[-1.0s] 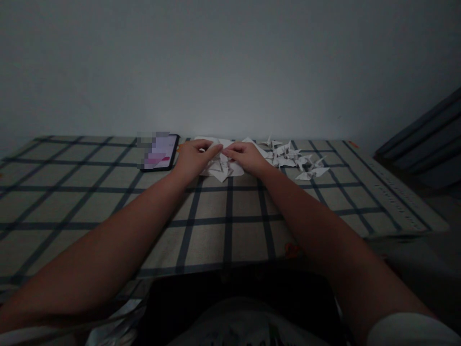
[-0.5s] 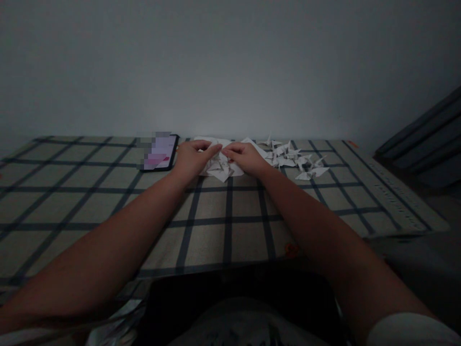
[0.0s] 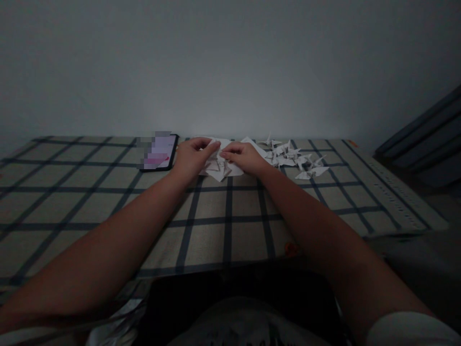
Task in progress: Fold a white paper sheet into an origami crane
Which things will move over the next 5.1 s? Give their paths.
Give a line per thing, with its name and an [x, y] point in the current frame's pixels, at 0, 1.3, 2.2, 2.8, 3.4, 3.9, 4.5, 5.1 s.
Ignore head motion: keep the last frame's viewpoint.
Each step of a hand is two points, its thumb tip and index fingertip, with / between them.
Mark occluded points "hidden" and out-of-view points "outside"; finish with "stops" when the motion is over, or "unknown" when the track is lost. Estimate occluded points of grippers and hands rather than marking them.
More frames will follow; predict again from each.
partly folded white origami paper: [218, 163] [221, 154] [221, 154] [213, 148] [213, 149] [213, 149] [220, 155] [221, 155]
left hand: [219, 144]/[216, 147] [223, 156]/[222, 136] [226, 156]/[224, 138] [223, 142]/[210, 126] [218, 145]/[208, 126] [217, 145]/[206, 125] [221, 151]/[215, 134] [222, 146]/[220, 148]
right hand: [219, 155]/[220, 158] [221, 149]/[217, 146] [219, 146]/[222, 146] [217, 148]/[223, 160] [217, 152]/[221, 160] [217, 155]/[220, 162] [220, 146]/[221, 143] [223, 150]/[223, 152]

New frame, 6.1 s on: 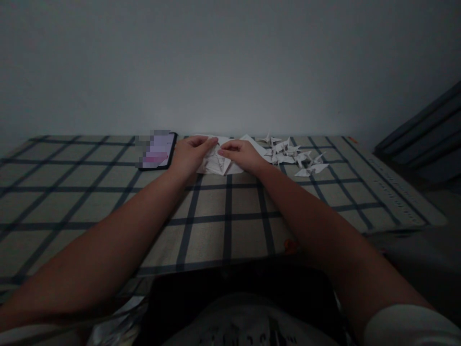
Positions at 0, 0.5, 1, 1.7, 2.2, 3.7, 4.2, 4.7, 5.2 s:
partly folded white origami paper: [218, 158] [219, 151] [224, 144] [226, 146] [226, 147] [222, 154] [224, 159] stops
left hand: [219, 140]/[215, 143] [212, 130]/[215, 140] [215, 135]/[220, 142] [223, 141]/[226, 141] [221, 139]/[225, 145] [224, 146]/[218, 149] [226, 152]/[218, 155] [227, 149]/[224, 156] [227, 151]/[224, 158]
right hand: [217, 152]/[219, 154] [221, 146]/[222, 148] [226, 138]/[228, 140] [223, 138]/[229, 145] [220, 142]/[225, 144] [221, 142]/[226, 148] [221, 142]/[223, 144] [223, 139]/[226, 145] [224, 139]/[227, 144]

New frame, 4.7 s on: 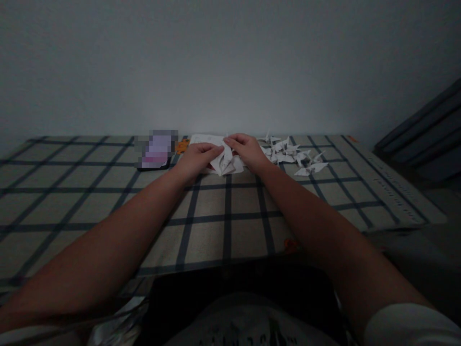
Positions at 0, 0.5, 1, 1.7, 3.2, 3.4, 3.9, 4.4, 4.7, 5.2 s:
partly folded white origami paper: [223, 159] [223, 160] [223, 160] [223, 158] [221, 150] [221, 151] [222, 152] [224, 151] [225, 150] [226, 146]
left hand: [227, 148]/[224, 155] [227, 151]/[224, 157] [227, 152]/[224, 157] [225, 151]/[223, 156] [220, 142]/[219, 145] [220, 143]/[219, 145] [222, 144]/[220, 145] [222, 147]/[219, 134] [223, 150]/[218, 132] [224, 148]/[218, 130]

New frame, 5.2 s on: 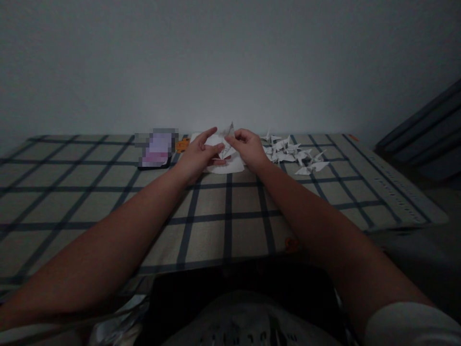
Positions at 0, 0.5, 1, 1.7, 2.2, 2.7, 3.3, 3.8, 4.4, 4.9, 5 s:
partly folded white origami paper: [226, 145] [225, 142] [225, 141] [222, 148] [220, 149] [219, 147] [219, 139] [212, 142] [214, 148] stops
left hand: [224, 147]/[218, 129] [227, 149]/[221, 132] [226, 152]/[219, 130] [218, 143]/[215, 138] [219, 144]/[215, 131] [218, 141]/[212, 128] [218, 140]/[214, 138] [210, 139]/[209, 130] [212, 139]/[215, 133] stops
right hand: [223, 135]/[234, 143] [225, 132]/[234, 140] [225, 130]/[236, 139] [221, 141]/[223, 138] [219, 143]/[221, 134] [218, 141]/[228, 147] [221, 143]/[231, 143] [223, 142]/[219, 135] [224, 150]/[214, 144] stops

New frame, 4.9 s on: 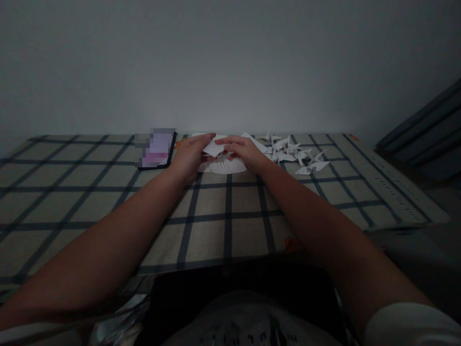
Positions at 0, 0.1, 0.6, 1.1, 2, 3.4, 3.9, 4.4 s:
left hand: [213, 136]/[217, 136] [213, 136]/[217, 136] [215, 136]/[218, 138] [213, 134]/[218, 137] [216, 139]/[215, 142] [220, 142]/[220, 149] [223, 147]/[220, 151] [225, 151]/[220, 155]
right hand: [223, 148]/[214, 144] [223, 148]/[214, 144] [224, 149]/[213, 144] [219, 147]/[218, 147] [224, 133]/[220, 138] [219, 144]/[225, 146] stops

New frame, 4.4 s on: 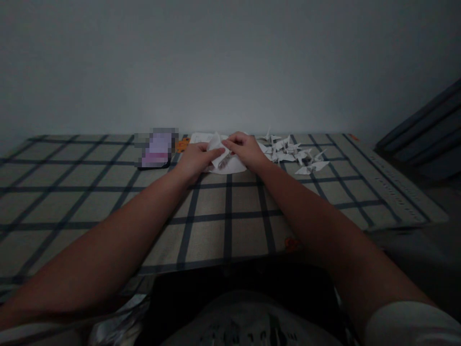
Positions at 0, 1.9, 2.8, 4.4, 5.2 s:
partly folded white origami paper: [220, 153] [219, 159] [219, 159] [214, 145] [212, 145]
left hand: [225, 151]/[220, 155] [228, 153]/[221, 157] [228, 157]/[221, 161] [220, 142]/[218, 144] [218, 141]/[215, 140]
right hand: [221, 142]/[227, 147] [221, 146]/[222, 149] [222, 143]/[225, 148] [215, 144]/[222, 155] [214, 149]/[221, 161]

